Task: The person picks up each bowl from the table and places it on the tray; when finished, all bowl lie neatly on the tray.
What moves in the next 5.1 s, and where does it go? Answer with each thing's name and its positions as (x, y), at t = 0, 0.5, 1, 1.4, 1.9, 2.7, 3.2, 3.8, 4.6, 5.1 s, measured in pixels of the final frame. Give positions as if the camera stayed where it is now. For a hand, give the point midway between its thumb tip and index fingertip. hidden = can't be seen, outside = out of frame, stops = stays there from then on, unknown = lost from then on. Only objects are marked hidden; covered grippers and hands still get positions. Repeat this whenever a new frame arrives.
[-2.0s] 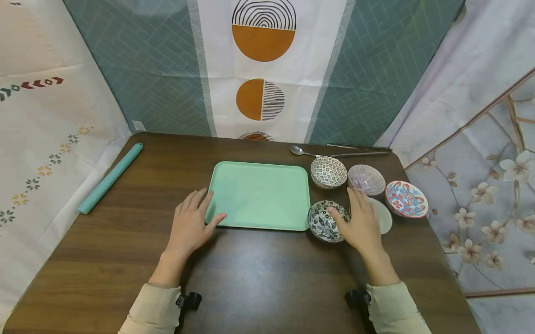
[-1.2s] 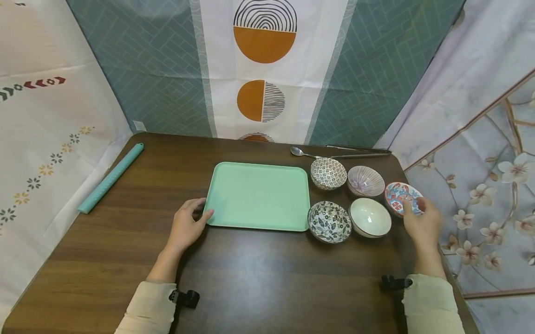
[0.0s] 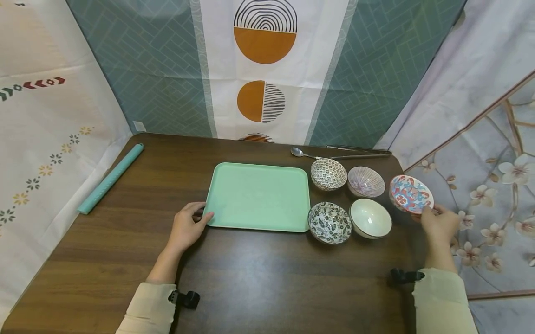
red and blue floral bowl: (411, 195) (394, 173) (356, 160) (324, 158) (285, 161) (245, 169) (229, 167) stops
right hand: (429, 207) (412, 182) (372, 163) (339, 159) (301, 160) (260, 166) (244, 167) (258, 170) (294, 172) (324, 176)

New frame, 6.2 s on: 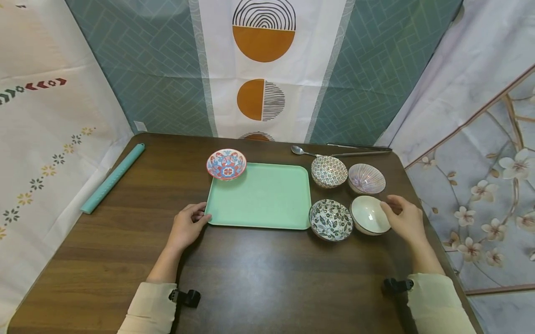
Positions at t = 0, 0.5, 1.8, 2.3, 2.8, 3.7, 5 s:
plain white bowl with dark rim: (371, 215) (372, 216) (279, 191) (250, 195) (224, 198) stops
right hand: (383, 200) (384, 212) (293, 187) (262, 192) (238, 194) (310, 170) (386, 178)

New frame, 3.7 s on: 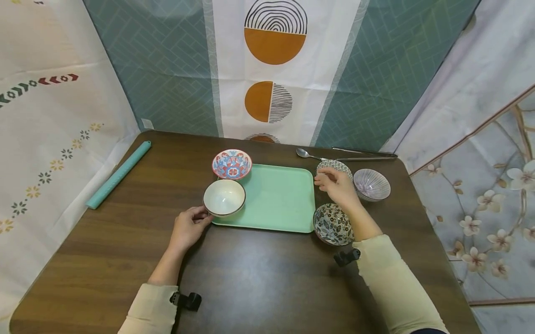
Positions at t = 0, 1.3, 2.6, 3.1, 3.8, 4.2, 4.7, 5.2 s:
purple striped bowl: (371, 186) (371, 186) (374, 172) (340, 168) (291, 175) (271, 183) (263, 185) (264, 184)
right hand: (316, 173) (391, 184) (390, 174) (355, 166) (305, 172) (283, 180) (277, 180) (306, 167)

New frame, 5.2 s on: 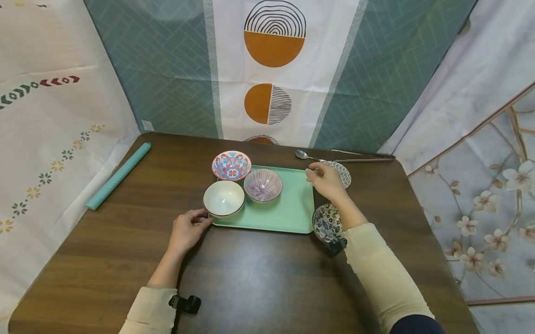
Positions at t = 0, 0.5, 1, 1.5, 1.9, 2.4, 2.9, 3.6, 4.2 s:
geometric lattice patterned bowl: (334, 175) (334, 175) (334, 175) (333, 177) (333, 175) (316, 164) (302, 170) stops
right hand: (305, 168) (336, 161) (352, 167) (346, 177) (346, 176) (329, 165) (314, 170) (335, 185) (336, 208)

